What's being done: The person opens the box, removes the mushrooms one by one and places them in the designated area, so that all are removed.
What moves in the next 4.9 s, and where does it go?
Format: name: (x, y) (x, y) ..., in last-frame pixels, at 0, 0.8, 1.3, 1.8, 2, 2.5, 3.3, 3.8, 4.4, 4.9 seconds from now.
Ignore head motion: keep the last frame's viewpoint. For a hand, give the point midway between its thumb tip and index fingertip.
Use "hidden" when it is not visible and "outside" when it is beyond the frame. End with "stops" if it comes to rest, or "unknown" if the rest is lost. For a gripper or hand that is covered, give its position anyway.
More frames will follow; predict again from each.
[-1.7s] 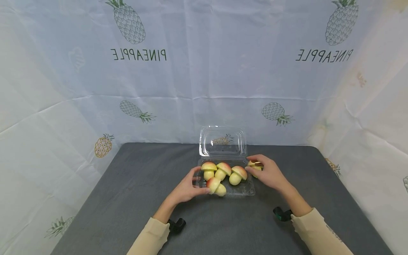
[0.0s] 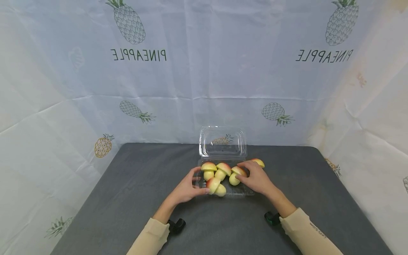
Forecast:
yellow toy mushroom with reddish cap: (237, 175) (237, 175) (237, 174) (239, 172) (240, 172) (241, 171) (251, 170) (257, 168) (268, 164) (271, 163)
right hand: (237, 173) (237, 173) (239, 171) (240, 169) (241, 168) (243, 167) (252, 167) (260, 166) (271, 161) (275, 159)

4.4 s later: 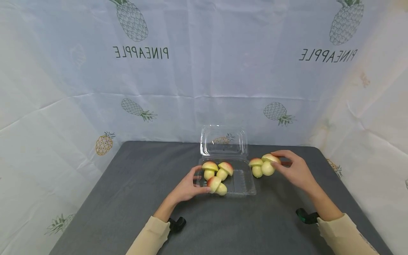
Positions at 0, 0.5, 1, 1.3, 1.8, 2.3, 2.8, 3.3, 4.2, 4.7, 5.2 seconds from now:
right hand: (273, 161) (277, 159) (278, 160) (277, 162) (274, 164) (273, 164) (273, 162) (269, 161) (257, 164) (248, 164) (241, 165)

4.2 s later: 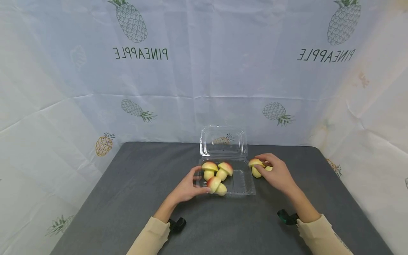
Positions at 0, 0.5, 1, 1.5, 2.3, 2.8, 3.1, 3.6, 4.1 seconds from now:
right hand: (256, 164) (247, 164) (240, 164) (234, 166) (227, 165) stops

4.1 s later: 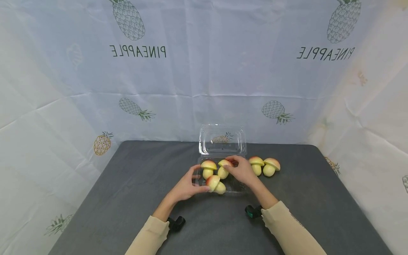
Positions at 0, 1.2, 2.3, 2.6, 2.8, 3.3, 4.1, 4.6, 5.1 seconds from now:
yellow toy mushroom with reddish cap: (224, 169) (229, 170) (250, 173) (257, 172) (262, 170) (272, 166) (284, 163) (286, 166) (285, 170)
right hand: (225, 164) (230, 165) (255, 167) (263, 167) (267, 166) (279, 161) (291, 159) (292, 162) (291, 165)

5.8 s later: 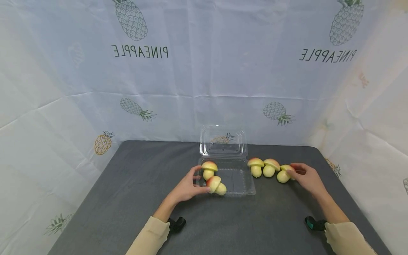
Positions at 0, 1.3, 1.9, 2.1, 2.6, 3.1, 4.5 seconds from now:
right hand: (291, 169) (278, 165) (262, 170) (254, 170) (242, 171) (230, 172) (215, 181)

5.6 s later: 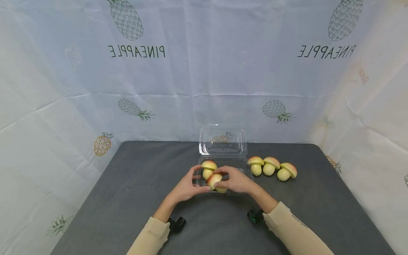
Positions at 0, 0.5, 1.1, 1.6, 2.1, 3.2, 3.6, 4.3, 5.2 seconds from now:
yellow toy mushroom with reddish cap: (217, 183) (220, 181) (225, 177) (233, 175) (241, 175) (260, 177) (266, 178) (265, 181) (266, 183)
right hand: (213, 181) (217, 178) (224, 174) (232, 171) (243, 171) (264, 173) (269, 174) (267, 177) (268, 178)

